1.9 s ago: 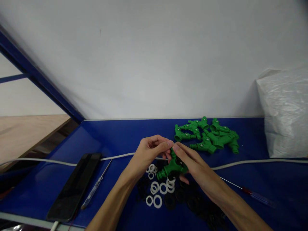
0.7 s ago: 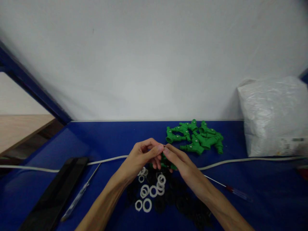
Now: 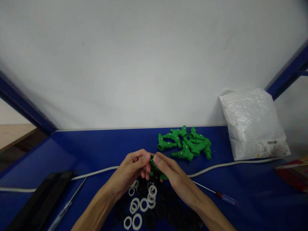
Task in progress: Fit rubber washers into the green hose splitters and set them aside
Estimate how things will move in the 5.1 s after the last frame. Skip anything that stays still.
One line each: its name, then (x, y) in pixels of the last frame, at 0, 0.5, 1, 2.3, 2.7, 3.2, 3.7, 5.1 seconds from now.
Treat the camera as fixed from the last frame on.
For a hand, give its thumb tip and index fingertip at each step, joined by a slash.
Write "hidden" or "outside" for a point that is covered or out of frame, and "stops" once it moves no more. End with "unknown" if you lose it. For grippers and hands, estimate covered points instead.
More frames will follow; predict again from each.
green hose splitter: (155, 169) (160, 171) (160, 168) (157, 163) (160, 164) (157, 163) (156, 169) (162, 160)
left hand: (152, 154)/(150, 166) (153, 153)/(152, 164) (153, 151)/(154, 163) (154, 150)/(153, 167) (155, 152)/(159, 152) (136, 173)/(138, 174) (134, 221)/(133, 217) (137, 168)/(137, 166)

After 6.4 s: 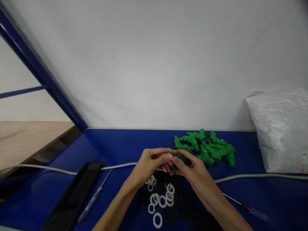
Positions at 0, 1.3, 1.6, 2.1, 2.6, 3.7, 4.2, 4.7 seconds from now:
green hose splitter: (179, 160) (179, 160) (180, 160) (180, 160) (180, 160) (180, 160) (171, 161) (171, 152)
left hand: (174, 155)/(177, 154) (175, 154)/(182, 152) (173, 154)/(179, 162) (171, 153)/(176, 163) (170, 153)/(175, 161) (170, 151)/(178, 157) (165, 143)/(169, 147) (173, 154)/(175, 145)
right hand: (172, 157)/(169, 154) (175, 153)/(172, 153) (175, 154)/(172, 154) (174, 156)/(171, 157) (172, 156)/(170, 157) (171, 156)/(172, 156) (177, 152)/(171, 155) (176, 155)/(174, 150)

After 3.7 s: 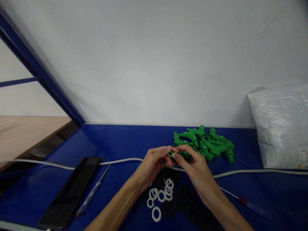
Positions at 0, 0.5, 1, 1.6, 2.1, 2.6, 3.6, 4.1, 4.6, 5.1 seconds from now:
green hose splitter: (180, 155) (171, 157) (171, 147) (153, 145) (150, 148) (154, 150) (169, 153) (169, 153) (171, 148) (172, 149)
white rubber washer: hidden (169, 189) (169, 189) (169, 189) (169, 189) (170, 188) (173, 158) (173, 156) (175, 153) (174, 153)
left hand: (170, 147)/(178, 153) (164, 138)/(169, 142) (173, 149)/(174, 141) (149, 131)/(156, 141) (143, 134)/(158, 136) (155, 139)/(163, 135) (168, 142)/(170, 140) (167, 141)/(168, 139) (176, 150)/(174, 139) (171, 154)/(169, 138)
right hand: (171, 151)/(172, 152) (177, 147)/(171, 151) (176, 150)/(174, 146) (168, 160)/(165, 159) (169, 186)/(163, 182) (171, 188)/(171, 186) (173, 156)/(178, 157) (170, 158)/(171, 149) (173, 154)/(173, 147) (175, 152)/(174, 147)

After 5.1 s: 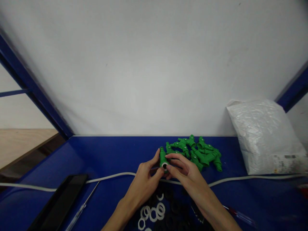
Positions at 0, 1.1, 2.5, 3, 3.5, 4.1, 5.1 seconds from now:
left hand: (163, 166)/(161, 149) (163, 167)/(161, 148) (165, 164)/(169, 153) stops

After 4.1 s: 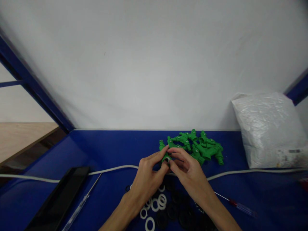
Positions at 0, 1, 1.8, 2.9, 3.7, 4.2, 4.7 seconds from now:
left hand: (166, 161)/(170, 146) (167, 158)/(170, 145) (165, 159)/(169, 145) (171, 163)/(168, 142) stops
right hand: (167, 160)/(166, 154) (168, 159)/(166, 154) (168, 159)/(167, 153) (170, 156)/(170, 149) stops

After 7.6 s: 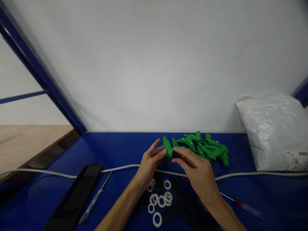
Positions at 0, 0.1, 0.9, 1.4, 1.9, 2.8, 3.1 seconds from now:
green hose splitter: (168, 148) (168, 149) (165, 155) (171, 149) (169, 153) stops
left hand: (166, 150)/(161, 139) (166, 150)/(164, 141) (165, 143)/(166, 147) (173, 137)/(175, 145) (170, 142)/(173, 149) stops
right hand: (174, 158)/(173, 151) (174, 159)/(172, 152) (179, 161)/(168, 153) (182, 156)/(177, 148) (178, 159)/(173, 144) (174, 159)/(173, 152) (176, 159)/(171, 152)

